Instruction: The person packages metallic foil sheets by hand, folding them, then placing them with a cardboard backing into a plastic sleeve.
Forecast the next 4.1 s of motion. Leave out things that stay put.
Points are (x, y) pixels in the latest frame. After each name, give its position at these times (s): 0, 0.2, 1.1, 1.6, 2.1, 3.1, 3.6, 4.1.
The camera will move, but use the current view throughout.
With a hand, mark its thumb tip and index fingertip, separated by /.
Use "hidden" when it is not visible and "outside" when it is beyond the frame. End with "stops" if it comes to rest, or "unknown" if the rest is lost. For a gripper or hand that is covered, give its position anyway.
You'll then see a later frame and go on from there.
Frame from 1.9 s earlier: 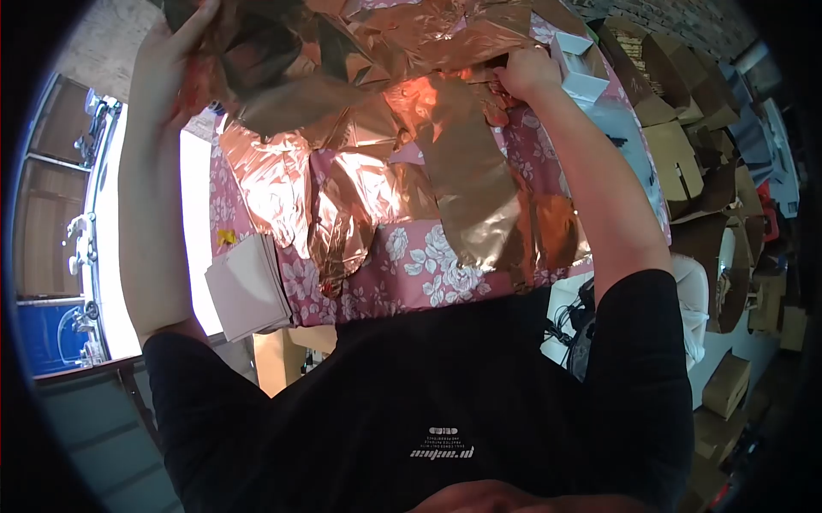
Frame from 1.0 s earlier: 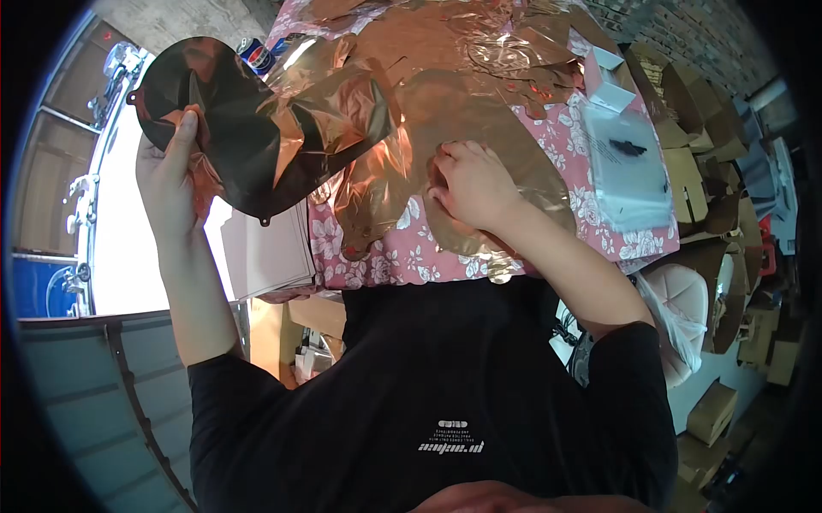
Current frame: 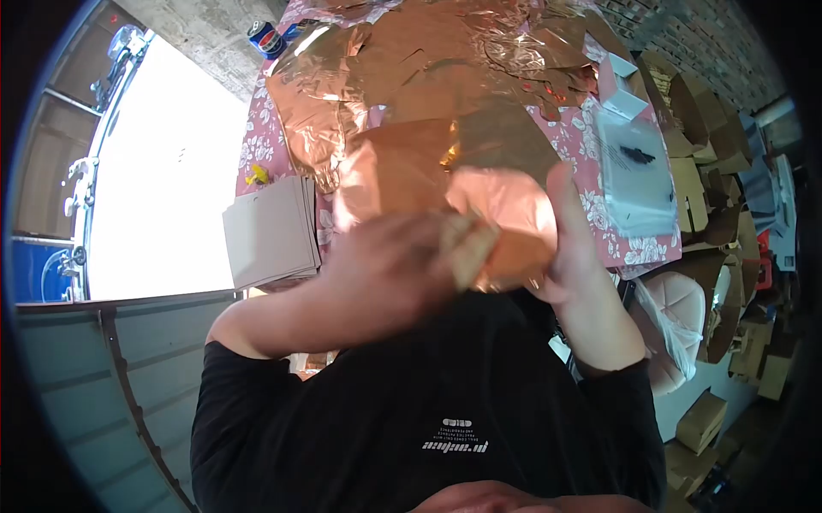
copper foil balloon sheet: (443, 192) (461, 212) (477, 348) (460, 368) (475, 182) (479, 159) stops
left hand: (449, 265)/(479, 222) (475, 316)/(493, 271) (443, 229)/(464, 260) (461, 337)/(466, 303) (439, 100)/(430, 86) (440, 80)/(424, 79) (443, 72)/(429, 72) (444, 71)/(429, 70)
right hand: (545, 159)/(470, 161) (487, 257)/(483, 199) (540, 429)/(496, 417) (540, 432)/(498, 424) (545, 248)/(549, 228) (561, 231)/(573, 206) (566, 227)/(575, 203) (564, 225)/(576, 202)

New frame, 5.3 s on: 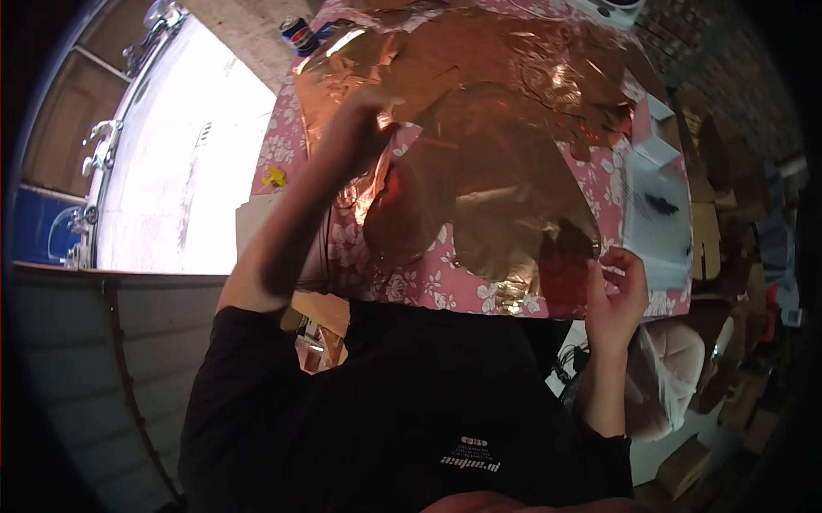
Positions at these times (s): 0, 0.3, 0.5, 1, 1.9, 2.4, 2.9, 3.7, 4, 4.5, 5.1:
copper foil balloon sheet: (337, 83) (337, 83) (327, 122) (290, 133) (272, 69) hidden hidden (226, 347) (470, 258) (523, 197) (519, 188)
left hand: (396, 131)/(396, 100) (333, 145)/(343, 133) (327, 146)/(336, 136) (310, 118)/(313, 114) (261, 49)/(263, 42) unknown
right hand: (593, 264)/(608, 252) (550, 267)/(564, 253) (487, 246)/(497, 224) (341, 139)/(346, 117) (344, 156)/(352, 138) unknown

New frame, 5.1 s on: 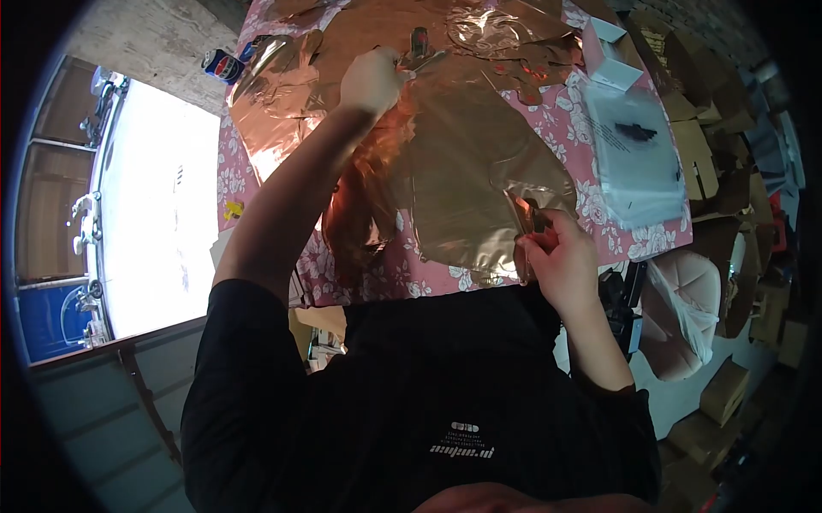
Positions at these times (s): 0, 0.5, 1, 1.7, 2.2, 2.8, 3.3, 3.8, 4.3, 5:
copper foil balloon sheet: (447, 156) (447, 158) (463, 167) (469, 174) (471, 179) (437, 186) (439, 188) (439, 189) (434, 194) (449, 177)
left hand: (410, 75)/(395, 67) (413, 78)/(396, 64) (456, 137)/(434, 72) unknown
right hand: (527, 240)/(542, 215) (523, 243)/(540, 219) (523, 244)/(541, 219) (545, 198)/(572, 166) (547, 178)/(562, 176) (474, 204)/(476, 191) (489, 208)/(474, 179) (481, 216)/(476, 180) stops

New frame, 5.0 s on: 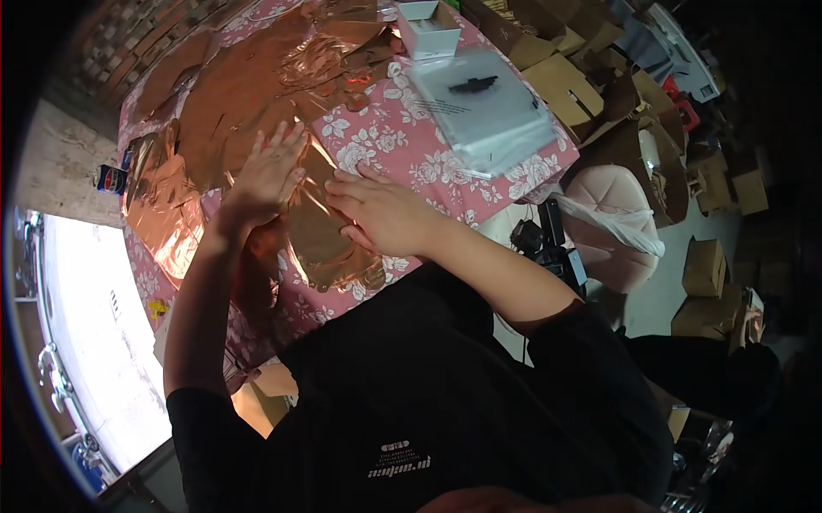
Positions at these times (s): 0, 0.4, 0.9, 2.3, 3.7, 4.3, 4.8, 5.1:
copper foil balloon sheet: (306, 205) (277, 218) (256, 235) (289, 219) (296, 216) (294, 215) (288, 213) (285, 213)
left hand: (296, 171)/(303, 132) (222, 201)/(208, 176) (229, 265)/(213, 263) (273, 207)/(257, 186) (323, 214)/(286, 177) (309, 214)/(276, 175) (328, 243)/(304, 202) (329, 245)/(306, 207)
right hand: (347, 231)/(331, 199) (347, 229)/(330, 199) (345, 229)/(329, 200) (355, 226)/(332, 200) (351, 221)/(329, 196) (355, 238)/(336, 219) (351, 235)/(334, 218) (284, 187)/(265, 176)

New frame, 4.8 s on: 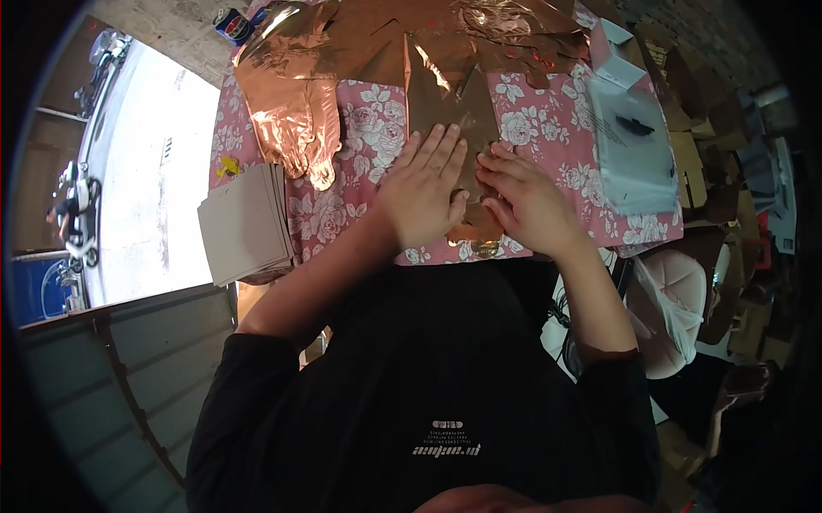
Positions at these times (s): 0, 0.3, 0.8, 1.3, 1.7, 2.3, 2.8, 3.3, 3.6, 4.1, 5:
copper foil balloon sheet: (459, 144) (456, 141) (431, 125) (421, 113) (430, 117) (450, 143) (460, 169) (453, 183) stops
cardboard backing card: (240, 226) (240, 226) (240, 226) (238, 223) (243, 229) (425, 53) (444, 86) (449, 90) (449, 91) (447, 92) (454, 97)
left hand: (462, 192)/(458, 141) (461, 193)/(456, 146) (461, 195)/(456, 145) (459, 192)/(456, 142) (464, 192)/(457, 144) (461, 192)/(455, 142) (462, 192)/(454, 139) (453, 171)/(451, 128) (439, 118)/(464, 98) (441, 126)/(456, 109) (440, 128)/(453, 110)
right hand: (490, 197)/(483, 172) (448, 117)/(433, 95) (377, 80)/(365, 66) (267, 274)/(258, 258) (261, 262)/(267, 259) (495, 83)/(467, 67) (487, 122)/(468, 112) (492, 131)/(468, 119) (491, 131)/(470, 120) (491, 138)/(473, 124) (487, 257)/(471, 218)

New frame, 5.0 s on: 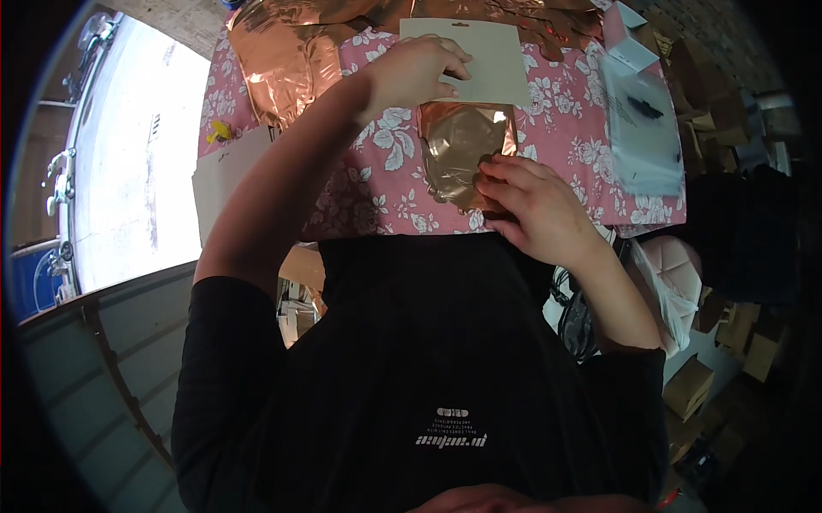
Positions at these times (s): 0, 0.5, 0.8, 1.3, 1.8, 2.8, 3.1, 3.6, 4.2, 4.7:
copper foil balloon sheet: (467, 147) (464, 149) (462, 142) (462, 55) (450, 53) (468, 59) (469, 59) (466, 55) (459, 75) (461, 103)
cardboard backing card: (465, 63) (465, 65) (464, 66) (463, 62) (463, 61) (465, 59) (465, 60) (465, 57) (459, 74) (458, 99)
left hand: (451, 92)/(464, 75) (448, 96)/(463, 79) (449, 96)/(464, 80) (424, 84)/(448, 72) (413, 75)/(430, 66) (466, 149)/(459, 86) (462, 149)/(441, 82) (473, 147)/(459, 85) (469, 169)/(453, 105) (455, 214)/(450, 144)
right hand: (499, 228)/(484, 186) (504, 230)/(481, 199) (529, 197)/(502, 183) (508, 20)/(504, 20) (490, 125)/(486, 105) (494, 144)/(481, 103) (497, 145)/(479, 101) (497, 143)/(479, 100) (506, 56)/(497, 30) (510, 68)/(506, 53)

